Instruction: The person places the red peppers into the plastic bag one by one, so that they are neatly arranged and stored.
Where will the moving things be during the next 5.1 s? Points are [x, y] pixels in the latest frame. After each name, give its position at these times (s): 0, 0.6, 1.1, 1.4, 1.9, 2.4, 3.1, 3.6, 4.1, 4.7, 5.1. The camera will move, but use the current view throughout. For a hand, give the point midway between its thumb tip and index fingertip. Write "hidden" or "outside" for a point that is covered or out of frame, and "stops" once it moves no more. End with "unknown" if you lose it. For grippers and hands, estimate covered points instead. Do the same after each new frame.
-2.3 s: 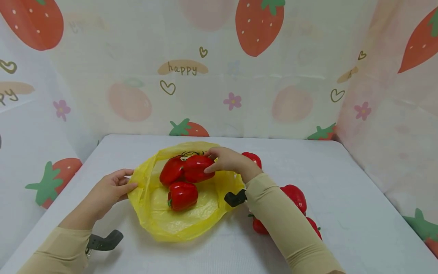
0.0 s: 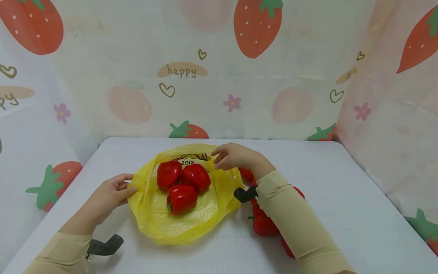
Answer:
red bell pepper: [287, 247] [287, 247] [287, 247] [287, 247] [287, 247] [287, 247] [303, 241] [304, 241] [302, 239] [301, 240] [303, 233]
right hand: [211, 160] [234, 153] [258, 163] [272, 173] [293, 197] [298, 215] [299, 226] [300, 224] [299, 223] [299, 224] [301, 218]

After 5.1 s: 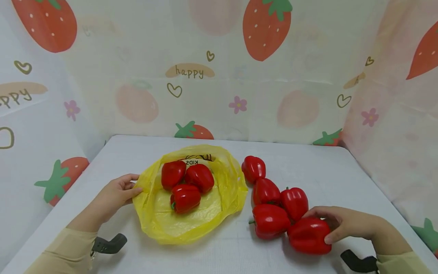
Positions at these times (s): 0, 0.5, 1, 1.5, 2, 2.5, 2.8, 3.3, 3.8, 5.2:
red bell pepper: [309, 235] [305, 213] [283, 190] [253, 173] [230, 169] [212, 174] [206, 175] [204, 178] [200, 177] [193, 177]
right hand: [305, 222] [301, 203] [281, 182] [253, 169] [231, 164] [214, 168] [210, 169] [208, 171] [203, 173] [196, 171]

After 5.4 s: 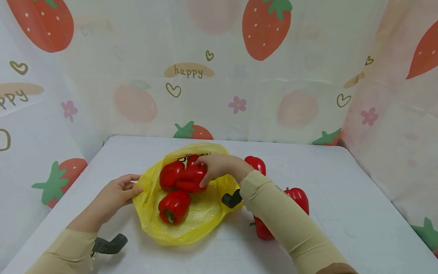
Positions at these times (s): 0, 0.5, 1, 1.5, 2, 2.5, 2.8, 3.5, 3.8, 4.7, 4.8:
red bell pepper: [192, 178] [192, 187] [191, 190] stops
red bell pepper: [298, 199] [298, 199] [298, 199] [298, 199] [298, 199] [298, 199] [298, 199] [298, 199] [298, 199] [298, 208] [299, 209]
right hand: [197, 174] [196, 180] [197, 181] [201, 183] [204, 175] [220, 162] [237, 160] [272, 172] [283, 180] [289, 189] [290, 189]

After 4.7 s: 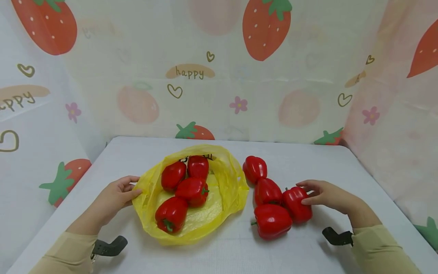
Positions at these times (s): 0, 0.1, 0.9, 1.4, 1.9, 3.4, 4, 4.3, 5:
red bell pepper: [297, 204] [298, 204] [301, 207] [300, 204] [298, 197] [299, 188] [284, 171] [268, 166] [233, 166]
right hand: [290, 189] [291, 189] [293, 198] [294, 196] [294, 193] [297, 181] [284, 166] [267, 161] [234, 161]

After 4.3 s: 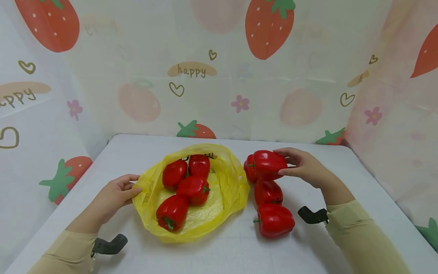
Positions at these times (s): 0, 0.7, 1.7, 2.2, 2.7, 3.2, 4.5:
red bell pepper: [270, 165] [235, 165] [221, 174] [220, 183] [218, 191] [214, 193] [214, 193]
right hand: [269, 161] [235, 160] [222, 167] [224, 175] [224, 182] [224, 183] [261, 164]

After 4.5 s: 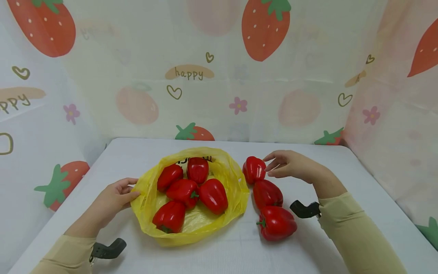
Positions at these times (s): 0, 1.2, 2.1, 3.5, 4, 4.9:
red bell pepper: [277, 223] [277, 223] [276, 224] [277, 225] [281, 218] [259, 187]
right hand: [260, 166] [279, 196] [275, 212] [274, 212] [280, 207] [260, 181]

